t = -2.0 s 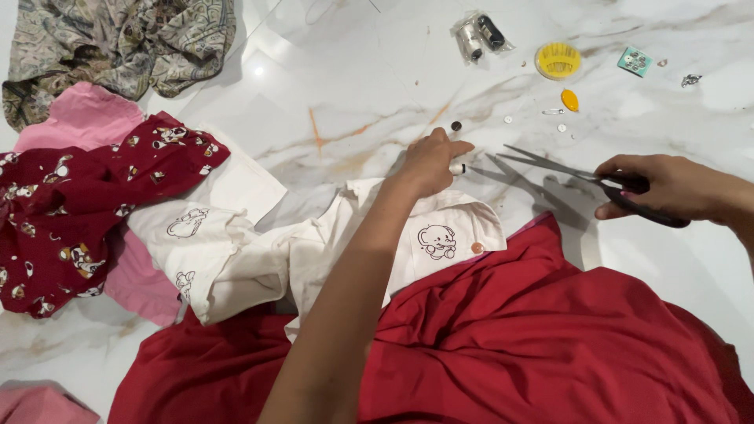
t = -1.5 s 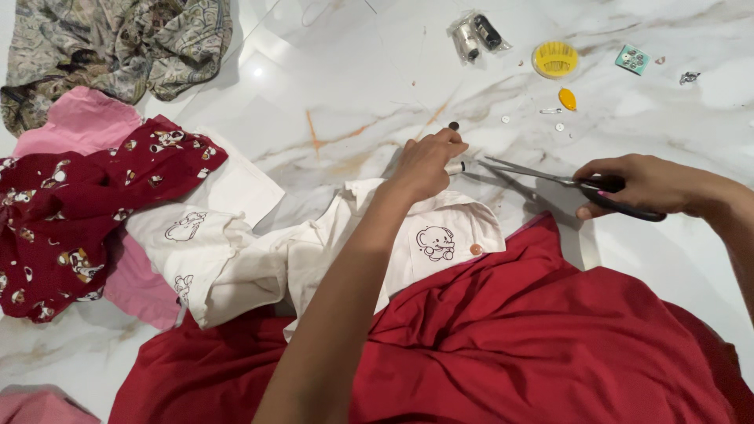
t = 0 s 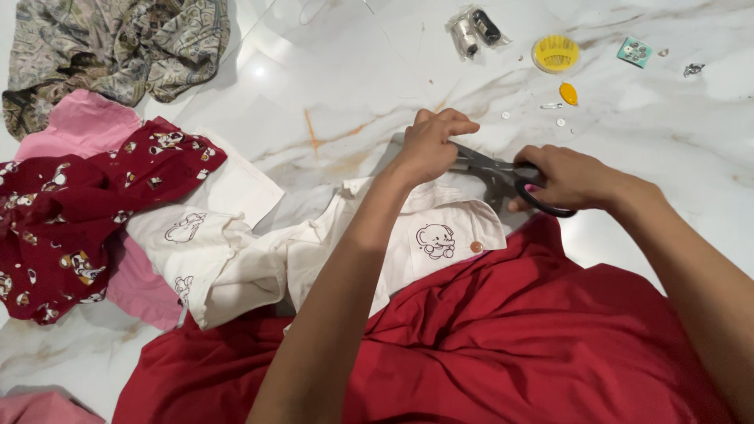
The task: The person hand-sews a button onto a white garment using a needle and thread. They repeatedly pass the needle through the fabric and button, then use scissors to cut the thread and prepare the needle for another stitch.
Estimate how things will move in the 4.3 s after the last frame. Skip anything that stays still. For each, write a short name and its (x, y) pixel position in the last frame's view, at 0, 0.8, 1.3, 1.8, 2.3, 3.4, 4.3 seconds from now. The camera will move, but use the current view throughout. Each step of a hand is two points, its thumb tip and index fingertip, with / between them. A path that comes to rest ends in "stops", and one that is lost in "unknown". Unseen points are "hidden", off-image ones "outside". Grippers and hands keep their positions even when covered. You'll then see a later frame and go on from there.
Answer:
scissors with black and pink handles: (509, 173) (583, 161) stops
needle with white thread: hidden (462, 109) (497, 125) (501, 119) (498, 110) (456, 143) (448, 141)
left hand: (443, 150)/(476, 127) (440, 129)/(470, 103) (370, 90)/(361, 70) (400, 121)/(396, 95) (285, 87)/(276, 75) (345, 150)/(344, 154) (426, 120)/(423, 122)
right hand: (512, 209)/(521, 169) (470, 123)/(467, 112) (500, 122)/(499, 127) (505, 116)/(504, 121) (503, 106)/(501, 111) (466, 138)/(463, 141) (466, 135)/(459, 135)

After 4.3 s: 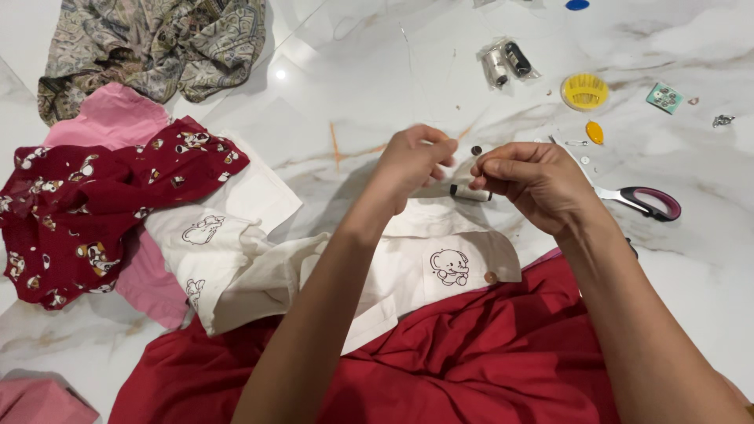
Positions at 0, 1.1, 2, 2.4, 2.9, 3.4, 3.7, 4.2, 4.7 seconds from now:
needle with white thread: (474, 165) (473, 179) (459, 266) (452, 279) (451, 302) (457, 315) (459, 328) (490, 327) (477, 304)
left hand: (453, 142)/(449, 144) (463, 180)/(463, 173) (444, 295)/(444, 279) (435, 309)/(439, 288) (433, 298)/(449, 293) (460, 327)/(474, 318) (453, 338)/(460, 335) (479, 323)/(494, 329) (468, 311)/(482, 323)
right hand: (493, 162)/(485, 161) (498, 168)/(493, 174) (476, 253)/(472, 262) (470, 267)/(464, 276) (472, 314)/(461, 312) (472, 347)/(463, 316) (475, 340)/(475, 335) (510, 328)/(510, 325) (496, 317)/(490, 294)

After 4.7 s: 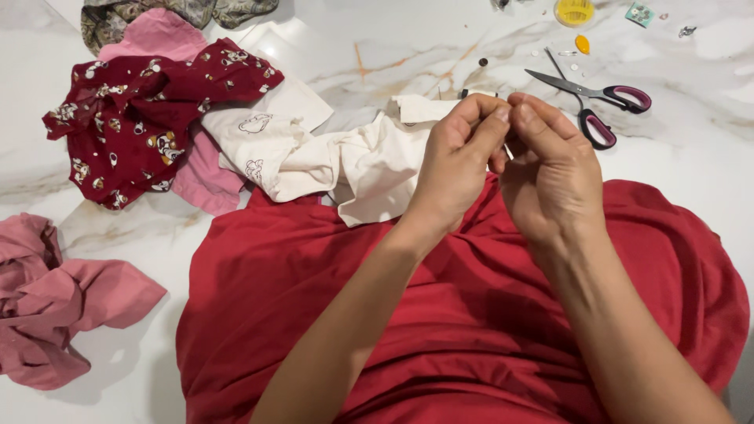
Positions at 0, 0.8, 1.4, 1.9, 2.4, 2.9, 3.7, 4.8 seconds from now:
needle with white thread: (511, 107) (506, 125) (510, 124) (522, 117) (542, 130) (541, 114) (544, 116) (529, 113)
left hand: (505, 113)/(514, 123) (494, 119)/(504, 137) (504, 118)/(506, 132) (512, 112)/(514, 120) (537, 126)/(525, 125) (523, 114)/(532, 109) (535, 122)/(533, 120) (513, 114)/(517, 121)
right hand: (525, 111)/(520, 101) (528, 137)/(514, 130) (541, 134)/(516, 124) (540, 117)/(534, 116) (550, 135)/(543, 131) (559, 109)/(551, 112) (559, 119)/(550, 118) (537, 118)/(529, 109)

